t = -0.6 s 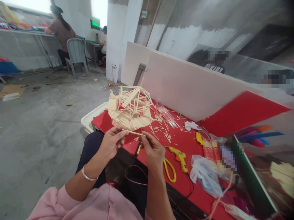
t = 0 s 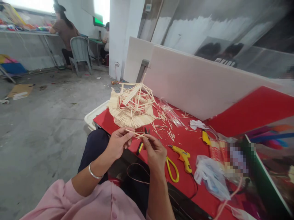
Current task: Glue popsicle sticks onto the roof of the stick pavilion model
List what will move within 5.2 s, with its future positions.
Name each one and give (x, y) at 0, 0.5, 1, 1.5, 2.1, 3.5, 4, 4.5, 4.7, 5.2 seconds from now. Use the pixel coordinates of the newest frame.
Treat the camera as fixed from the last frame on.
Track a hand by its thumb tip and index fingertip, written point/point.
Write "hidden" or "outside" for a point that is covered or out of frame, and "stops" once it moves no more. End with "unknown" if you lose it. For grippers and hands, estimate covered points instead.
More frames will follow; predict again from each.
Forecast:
yellow hot glue gun: (183, 156) (183, 153) (183, 136) (183, 108) (164, 92) (159, 87) stops
small bunch of thin wooden sticks: (135, 133) (143, 131) (119, 106) (123, 102) (127, 101) stops
left hand: (135, 132)/(134, 131) (138, 133)/(137, 138) (117, 110)/(117, 115) (122, 103)/(120, 108) (126, 102)/(122, 107) stops
right hand: (143, 138)/(144, 135) (179, 154)/(181, 152) unknown

